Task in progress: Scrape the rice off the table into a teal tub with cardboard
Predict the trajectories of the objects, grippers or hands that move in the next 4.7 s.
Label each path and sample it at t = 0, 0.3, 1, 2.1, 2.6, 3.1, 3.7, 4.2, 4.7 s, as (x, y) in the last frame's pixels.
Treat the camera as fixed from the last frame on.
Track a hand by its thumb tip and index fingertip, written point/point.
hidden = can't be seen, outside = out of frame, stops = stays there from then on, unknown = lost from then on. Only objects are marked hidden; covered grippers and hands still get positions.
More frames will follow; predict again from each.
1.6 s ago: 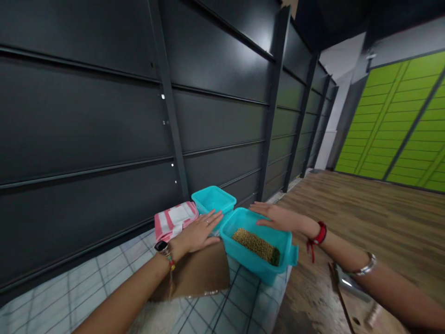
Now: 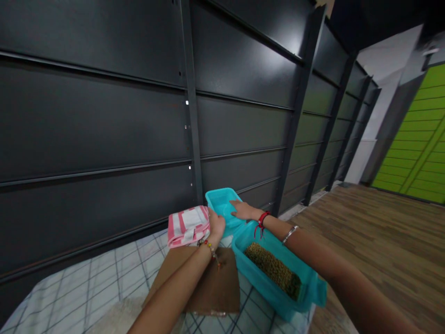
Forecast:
teal plastic tub: (224, 208) (215, 196) outside outside hidden hidden hidden hidden hidden
right hand: (228, 212)/(227, 206) (218, 203)/(215, 188) (165, 292)/(136, 276) outside/(172, 311) outside outside outside outside outside

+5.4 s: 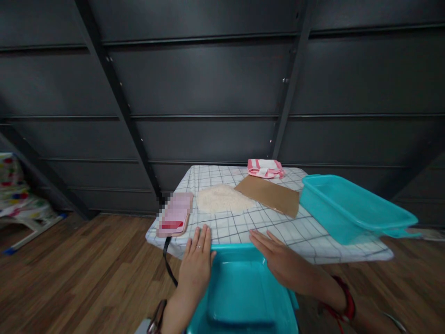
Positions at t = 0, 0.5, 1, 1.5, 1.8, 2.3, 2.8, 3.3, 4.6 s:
left hand: (211, 248)/(212, 229) (216, 248)/(210, 228) (215, 214)/(216, 208) (219, 250)/(206, 228) (232, 250)/(217, 228) (226, 251)/(214, 226) (211, 248)/(212, 229) (190, 261)/(216, 232) (203, 249)/(216, 228)
right hand: (275, 259)/(248, 239) (262, 261)/(247, 238) (267, 260)/(249, 239) (266, 260)/(248, 239) (265, 259)/(246, 240) (260, 262)/(246, 240) (264, 255)/(247, 241) (273, 259)/(248, 245) (278, 262)/(249, 242)

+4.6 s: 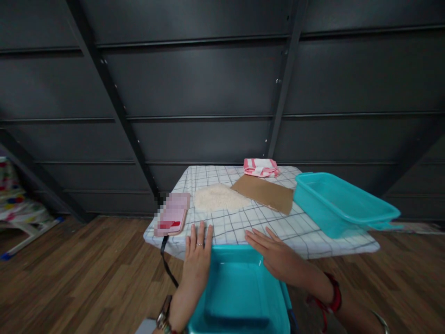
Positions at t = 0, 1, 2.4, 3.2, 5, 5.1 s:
left hand: (200, 247)/(212, 226) (200, 253)/(211, 229) (193, 255)/(204, 230) (191, 255)/(207, 231) (190, 257)/(203, 232) (191, 256)/(203, 231)
right hand: (271, 256)/(243, 239) (250, 248)/(231, 242) (265, 188)/(267, 186) (264, 176)/(267, 176) (260, 182)/(259, 177) (256, 193)/(258, 186)

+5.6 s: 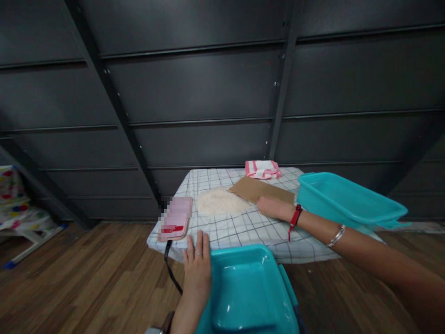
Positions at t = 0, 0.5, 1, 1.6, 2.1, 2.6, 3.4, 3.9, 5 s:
brown cardboard sheet: (263, 194) (265, 181) (265, 197) (271, 202) (270, 204) (272, 204) (268, 204) (265, 216) (264, 217)
left hand: (196, 262)/(206, 235) (195, 263)/(206, 236) (195, 264)/(207, 237) (198, 264)/(206, 236) (199, 262)/(207, 235) (198, 262)/(207, 236) (198, 267)/(209, 233) (198, 265)/(210, 255) (204, 251)/(219, 230)
right hand: (261, 206)/(260, 206) (271, 182)/(267, 179) (278, 200)/(268, 198) (287, 208)/(273, 204) (291, 210)/(274, 206) (296, 209)/(278, 205) (282, 206)/(273, 204) (278, 235)/(268, 223) (265, 251)/(264, 259)

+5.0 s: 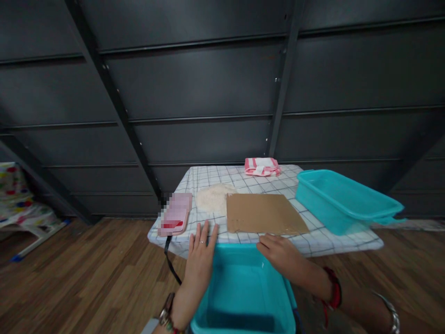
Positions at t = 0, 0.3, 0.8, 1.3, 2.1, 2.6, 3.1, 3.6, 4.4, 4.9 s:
brown cardboard sheet: (263, 213) (263, 213) (263, 213) (263, 213) (263, 213) (263, 213) (262, 214) (263, 211) (268, 192) (275, 189)
left hand: (203, 247)/(218, 226) (196, 252)/(218, 227) (208, 246)/(217, 226) (211, 246)/(216, 226) (208, 245)/(218, 228) (213, 244)/(219, 229) stops
right hand: (263, 246)/(261, 254) (264, 244)/(255, 251) (263, 244)/(256, 254) (259, 243)/(255, 253) (254, 242)/(251, 254) (250, 245)/(250, 254) (271, 236)/(261, 212) (274, 220)/(265, 219) (274, 190)/(272, 192) (283, 186)/(281, 189)

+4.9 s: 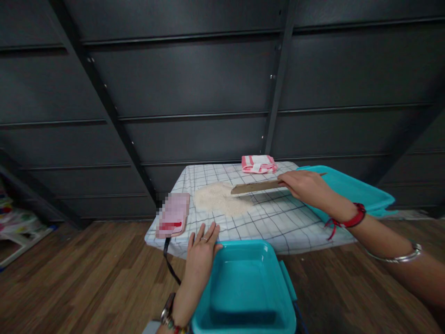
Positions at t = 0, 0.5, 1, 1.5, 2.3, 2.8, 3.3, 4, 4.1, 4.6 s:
brown cardboard sheet: (275, 185) (272, 193) (276, 200) (277, 195) (282, 209) (291, 208) (290, 227) (299, 222) (295, 212) (273, 204)
right hand: (283, 182)/(281, 185) (278, 190)/(278, 195) (282, 197)/(282, 204) (282, 193)/(281, 198) (290, 207)/(288, 213) (302, 208)/(295, 212) (307, 223)/(300, 235) (315, 222)/(308, 235) (310, 212)/(302, 219) (279, 203)/(277, 207)

